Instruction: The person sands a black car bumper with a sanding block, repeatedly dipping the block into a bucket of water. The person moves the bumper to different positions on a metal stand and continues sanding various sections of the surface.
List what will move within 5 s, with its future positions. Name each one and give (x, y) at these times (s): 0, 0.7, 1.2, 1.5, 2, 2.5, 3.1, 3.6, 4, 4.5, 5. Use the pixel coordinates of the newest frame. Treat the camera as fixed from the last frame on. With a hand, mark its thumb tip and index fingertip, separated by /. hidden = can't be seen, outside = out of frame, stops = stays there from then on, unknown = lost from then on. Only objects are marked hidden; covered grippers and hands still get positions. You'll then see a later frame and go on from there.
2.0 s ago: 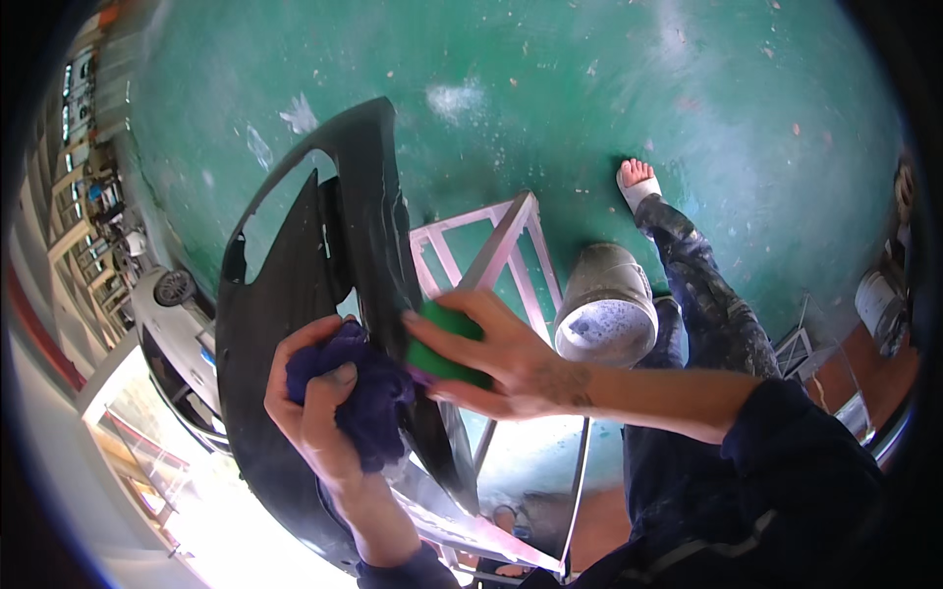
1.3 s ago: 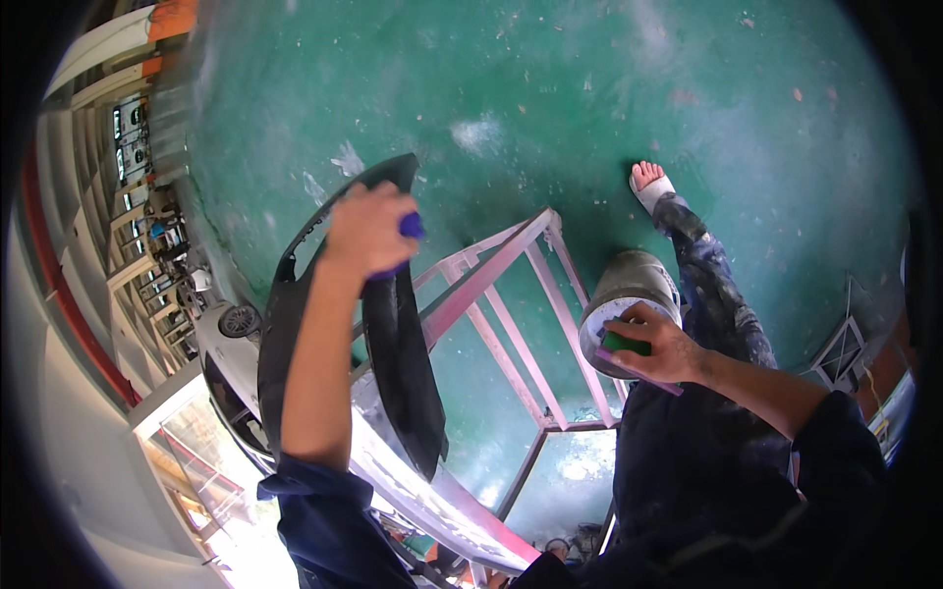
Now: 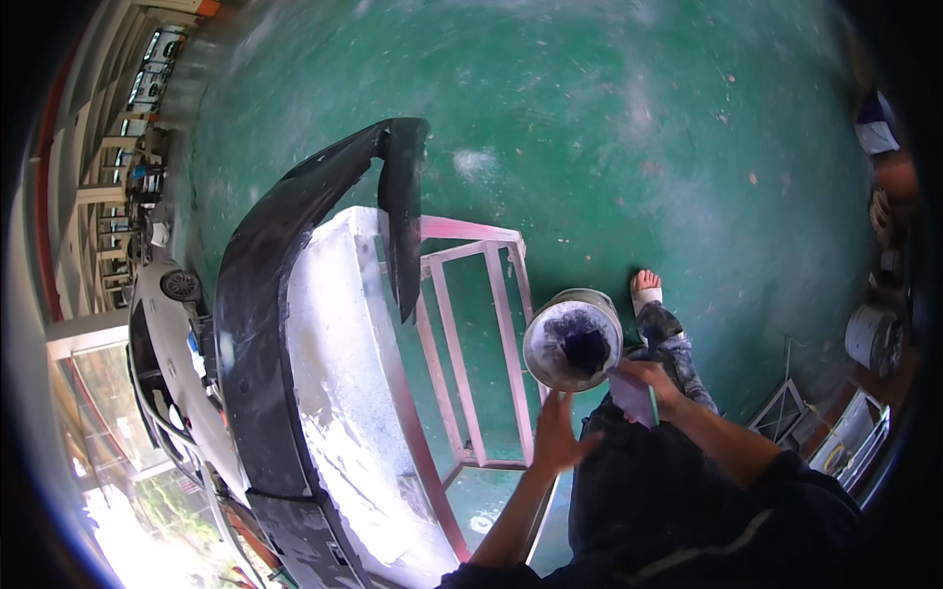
green and purple sanding block: (634, 398) (497, 405) (427, 190) (423, 171) (417, 154) (415, 151) (426, 160) (428, 173) (433, 174) (416, 145) (412, 161)
black car bumper: (258, 353) (258, 353) (262, 256) (289, 234) (305, 226) (308, 239) stops
left hand: (593, 425)/(572, 388) (471, 433)/(456, 401) (436, 265)/(381, 218) (428, 308)/(379, 261) (432, 313)/(387, 270) (431, 331)/(385, 295) (430, 331)/(386, 299) (425, 335)/(381, 300) (425, 328)/(379, 291) (426, 325)/(378, 285) (424, 331)/(376, 294)
right hand: (619, 377)/(612, 383) (500, 429)/(486, 377) (423, 212)/(419, 174) (421, 187)/(415, 162) (410, 166)/(409, 147) (406, 161)/(409, 143) (422, 176)/(422, 155) (424, 187)/(421, 164) (425, 189)/(424, 164) (410, 153)/(412, 139) (401, 172)/(404, 155)

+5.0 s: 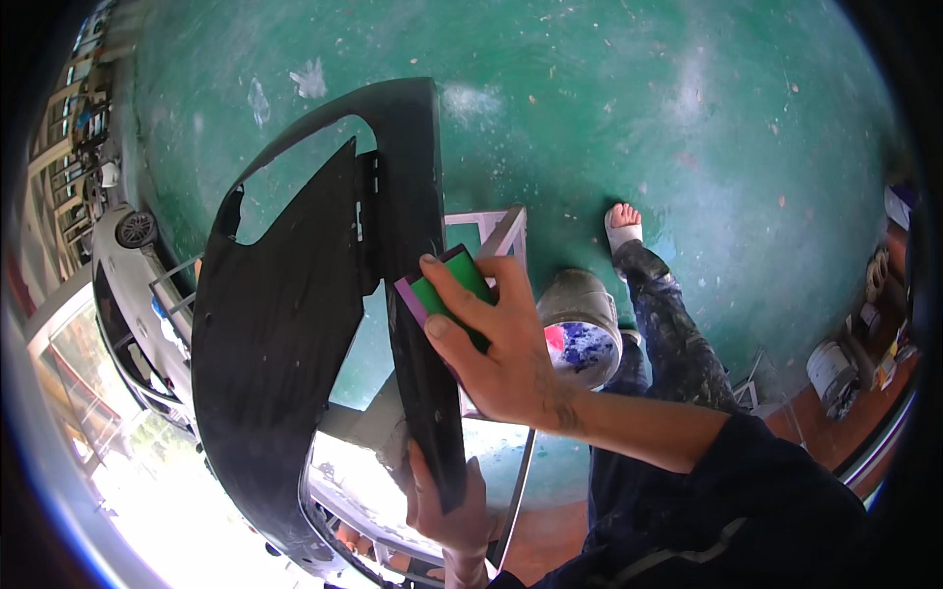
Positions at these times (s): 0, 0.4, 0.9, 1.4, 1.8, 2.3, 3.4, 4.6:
green and purple sanding block: (445, 292) (448, 273) (469, 288) (481, 338) (472, 290) (486, 361) (688, 203) (282, 471)
black car bumper: (277, 331) (273, 326) (274, 327) (271, 320) (271, 319) (281, 328) (419, 392) (419, 392)
left hand: (461, 466)/(404, 438) (463, 465)/(405, 439) (460, 466)/(401, 437) (461, 463)/(404, 439) (469, 465)/(410, 438) (468, 459)/(408, 434) (368, 497)/(301, 489) (373, 564)/(335, 558)
right hand: (429, 323)/(425, 266) (439, 303)/(434, 246) (455, 325)/(451, 265) (469, 378)/(459, 319) (465, 348)/(459, 283) (473, 398)/(466, 337) (682, 166)/(681, 183) (283, 483)/(261, 454)

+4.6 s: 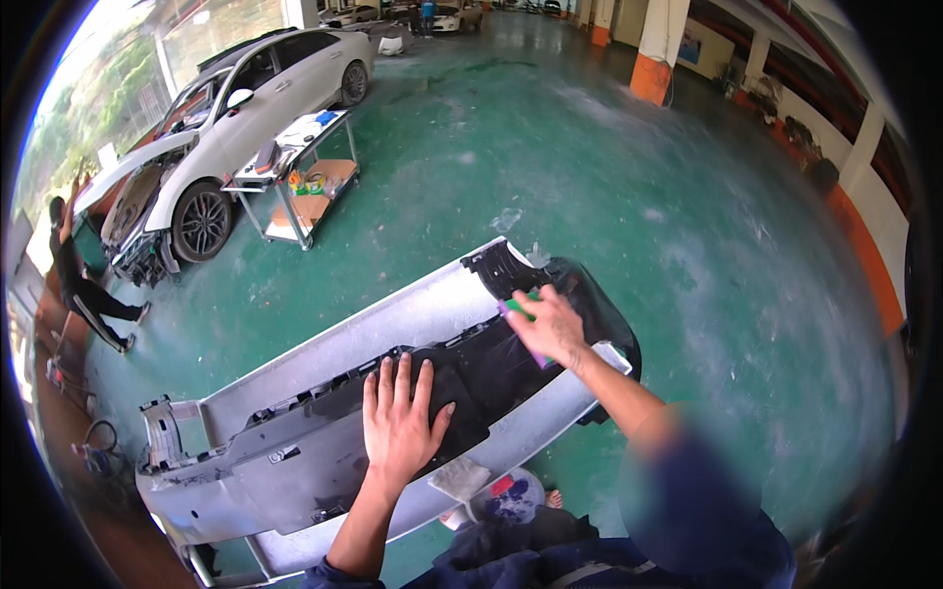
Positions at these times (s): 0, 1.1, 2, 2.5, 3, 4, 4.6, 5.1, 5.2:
green and purple sanding block: (523, 312) (554, 294) (495, 341) (475, 344) (524, 350) (513, 373) (507, 369) (415, 424) (365, 450)
left hand: (451, 406)/(427, 364) (462, 401)/(436, 360) (451, 397)/(430, 360) (443, 396)/(427, 364) (438, 391)/(423, 362) (422, 394)/(400, 361) (337, 485)/(295, 459) (300, 543)/(254, 523) (305, 546)/(260, 524)
right hand: (517, 312)/(523, 295) (523, 304)/(533, 291) (480, 354)/(486, 323) (465, 367)/(470, 332) (524, 356)/(540, 330) (507, 376)/(525, 347) (498, 382)/(513, 348) (405, 431)/(409, 401) (356, 457)/(351, 427)

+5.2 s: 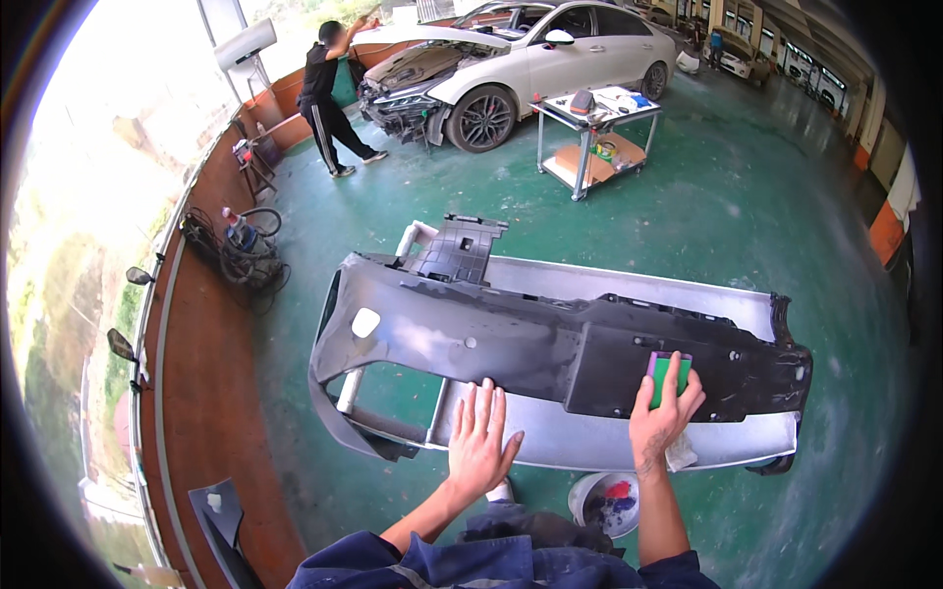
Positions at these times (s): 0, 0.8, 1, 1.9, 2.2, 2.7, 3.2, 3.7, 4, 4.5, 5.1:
green and purple sanding block: (669, 378) (641, 526) (625, 562) outside (465, 586) (486, 583) outside outside (702, 585) (707, 583) (727, 567)
left hand: (520, 434)/(497, 390) (577, 483)/(588, 458) (572, 493)/(584, 475) outside outside outside outside outside outside outside outside
right hand: (651, 381)/(677, 354) (664, 517)/(650, 507) (645, 555)/(634, 550) outside outside outside/(480, 585) outside outside/(659, 587) (693, 586)/(696, 581) (696, 586)/(697, 584) (720, 574)/(709, 571)

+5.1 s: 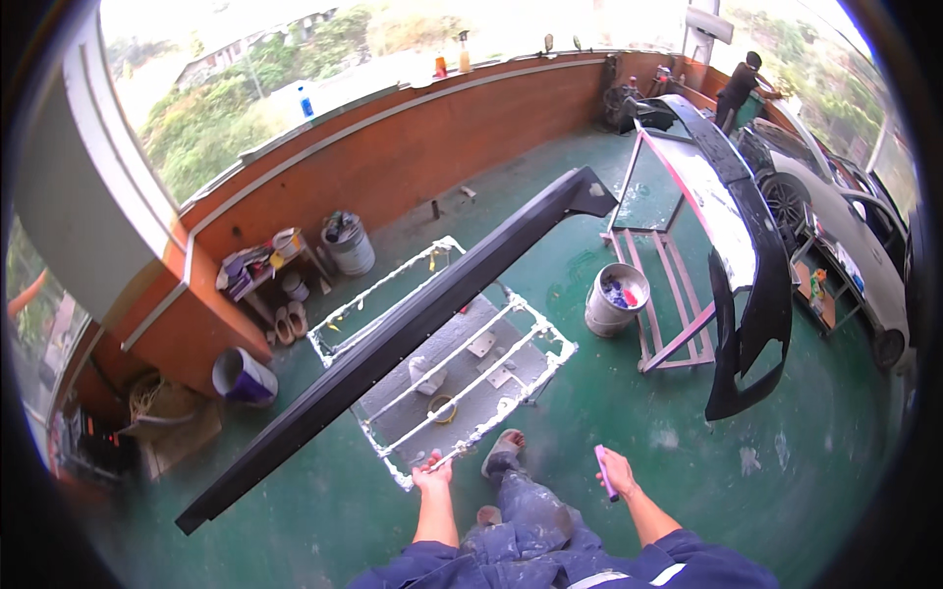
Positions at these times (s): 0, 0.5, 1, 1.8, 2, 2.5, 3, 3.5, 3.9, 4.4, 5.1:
green and purple sanding block: (606, 473) (583, 470) (560, 504) (550, 486) (624, 507) (667, 531) (639, 484) (587, 402) (541, 491) (593, 415) (550, 404)
white water bucket: (616, 299) (616, 299) (616, 299) (616, 299) (616, 299) (616, 299) (616, 299) (616, 299) (616, 299) (611, 308) (600, 322)
white paint-crusted metal stand: (442, 368) (442, 456) (430, 512) (424, 484) stops
left hand: (411, 473)/(422, 470) (417, 564)/(429, 560) outside (489, 526)/(498, 532) (529, 527)/(531, 531) (604, 508)/(590, 505) (629, 398)/(631, 407) (588, 392)/(577, 388) (539, 482)/(519, 489) (600, 397)/(576, 434) (559, 394)/(536, 414)
right hand: (603, 458)/(600, 452) (583, 455)/(597, 441) (553, 490)/(553, 477) (535, 479)/(535, 464) (617, 492)/(618, 494) (670, 510)/(665, 520) (651, 388)/(644, 401) (620, 375)/(618, 396) (618, 350)/(626, 350) (594, 317)/(602, 312) (595, 334)/(600, 334)

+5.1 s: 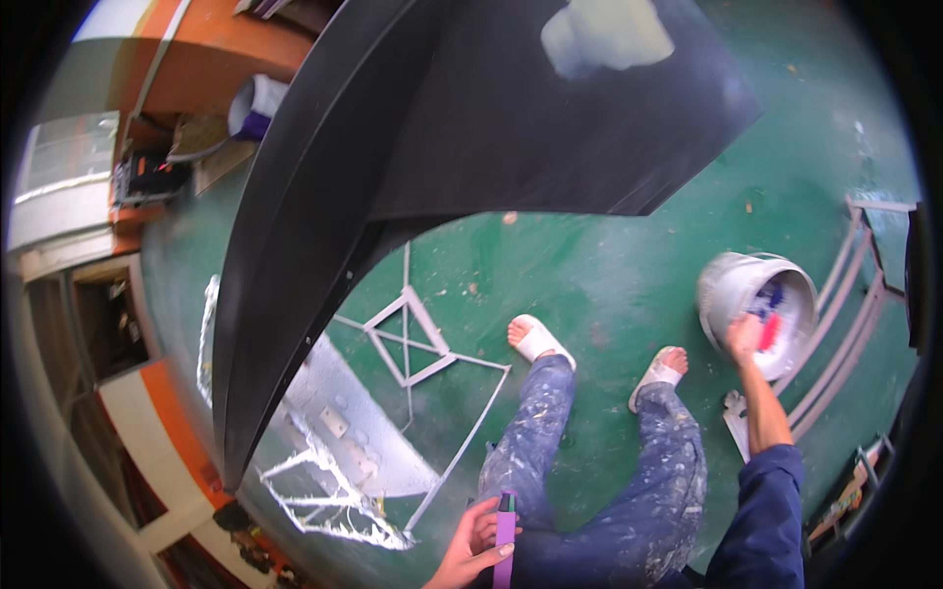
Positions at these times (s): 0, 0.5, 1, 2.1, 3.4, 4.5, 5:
green and purple sanding block: (505, 539) (493, 489) (560, 375) (611, 329) (691, 323) (662, 97) (608, 10)
white water bucket: (757, 312) (631, 325) (615, 313) stops
long black side skirt panel: (324, 206) (324, 206) (324, 206) (324, 206) (324, 206) (377, 156) (372, 135)
left hand: (514, 562)/(494, 507) (499, 495)/(485, 445) (572, 401)/(551, 358) (224, 138)/(255, 107) (626, 236)/(678, 292) outside outside
right hand: (738, 320)/(741, 326) (584, 377)/(589, 373) (553, 378)/(562, 345) (621, 335)/(624, 317) (680, 365)/(752, 288) (662, 58)/(720, 69) outside

